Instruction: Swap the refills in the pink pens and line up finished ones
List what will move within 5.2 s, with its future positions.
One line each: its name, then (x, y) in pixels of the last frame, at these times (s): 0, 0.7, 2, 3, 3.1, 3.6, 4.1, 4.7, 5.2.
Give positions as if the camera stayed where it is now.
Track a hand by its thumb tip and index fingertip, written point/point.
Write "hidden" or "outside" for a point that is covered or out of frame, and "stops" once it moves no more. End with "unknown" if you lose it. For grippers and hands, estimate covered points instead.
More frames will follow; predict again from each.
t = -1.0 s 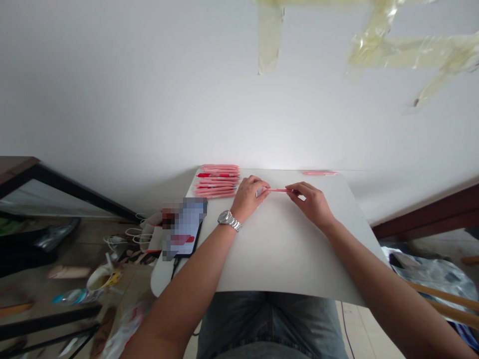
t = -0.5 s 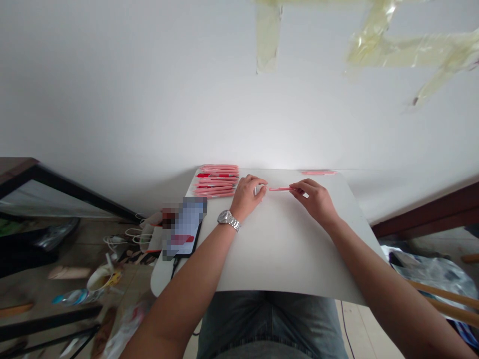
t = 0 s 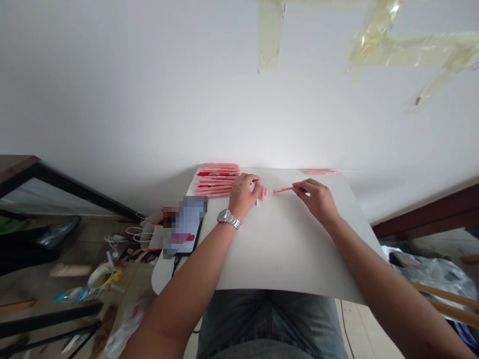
right hand: (296, 189)/(292, 187) (295, 187)/(291, 184) (295, 188)/(296, 188) (289, 197)/(295, 199) (290, 196)/(296, 199) (295, 187)/(299, 197) (294, 189)/(297, 199) (294, 188)/(297, 194) (287, 191)/(287, 189)

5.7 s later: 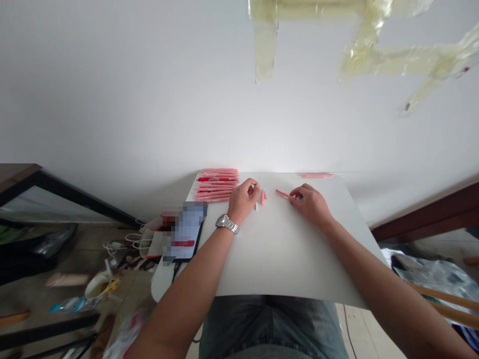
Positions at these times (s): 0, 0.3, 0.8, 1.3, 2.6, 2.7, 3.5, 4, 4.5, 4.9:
small pink pen plunger: (266, 197) hidden hidden hidden (266, 193) (266, 192) (268, 187) (270, 189) (274, 192) hidden
left hand: (258, 187)/(259, 190) (266, 191)/(268, 187) (273, 195)/(275, 194) (266, 195)/(267, 191) (266, 194)/(267, 194) (266, 193)/(267, 193) (265, 189)/(269, 187) (269, 191)/(270, 190) (272, 193)/(275, 192) (266, 190)/(269, 189)

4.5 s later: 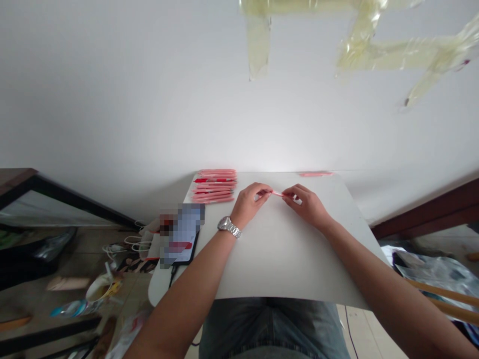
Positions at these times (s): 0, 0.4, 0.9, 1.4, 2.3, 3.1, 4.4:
pink pen barrel: (281, 194) (283, 189) (290, 186) (290, 185) (289, 186) (288, 186) (283, 191)
left hand: (270, 193)/(273, 192) (264, 190)/(267, 189) (254, 188)/(257, 186) (261, 193)/(263, 189) (262, 197)/(264, 195) (265, 199)/(265, 194) (260, 184)/(263, 184)
right hand: (285, 198)/(283, 196) (287, 194)/(286, 194) (290, 190)/(289, 190) (289, 191)/(290, 190) (289, 192)/(290, 191) (289, 192)/(290, 191) (287, 195)/(286, 195)

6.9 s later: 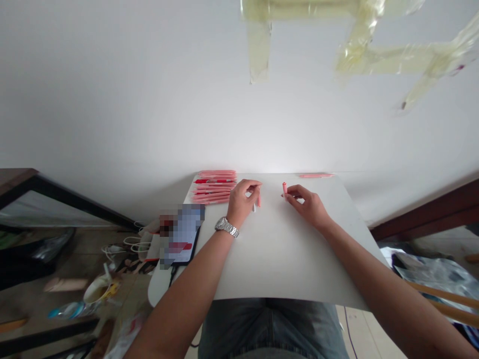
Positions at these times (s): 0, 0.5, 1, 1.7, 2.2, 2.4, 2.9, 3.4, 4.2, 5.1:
white pen refill: (254, 206) (254, 206) (254, 196) (252, 196) (253, 195) (253, 195) hidden hidden hidden hidden
left hand: (259, 187)/(262, 186) (254, 186)/(256, 185) (257, 194)/(258, 189) (255, 195)/(256, 194) (256, 194)/(256, 194) (256, 195)/(256, 194) (255, 189)/(255, 188) (263, 186)/(261, 186) (270, 193)/(268, 192) (262, 189)/(263, 188)

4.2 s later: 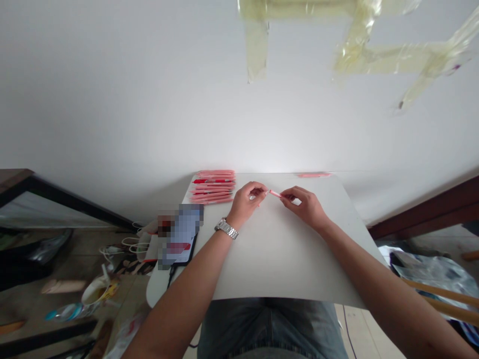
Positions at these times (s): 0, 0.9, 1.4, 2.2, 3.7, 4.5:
left hand: (268, 193)/(267, 192) (260, 189)/(262, 188) (252, 190)/(254, 191) (253, 194)/(255, 193) (264, 199)/(265, 199) (266, 199)/(267, 199)

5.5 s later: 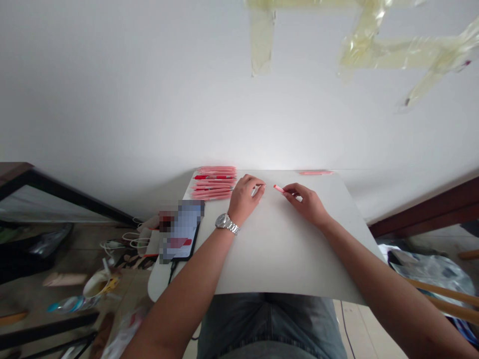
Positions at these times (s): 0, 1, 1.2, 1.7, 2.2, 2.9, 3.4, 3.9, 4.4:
white pen refill: hidden (253, 190) (251, 188) (252, 178) (256, 178) (263, 182) (264, 182) (263, 183) (271, 188)
left hand: (263, 186)/(264, 187) (250, 193)/(250, 195) (249, 193)/(249, 193) (252, 183)/(252, 181) (254, 176)/(250, 179) (266, 184)/(264, 184) (266, 184)/(267, 184) (266, 184)/(267, 185) (275, 190)/(275, 190)

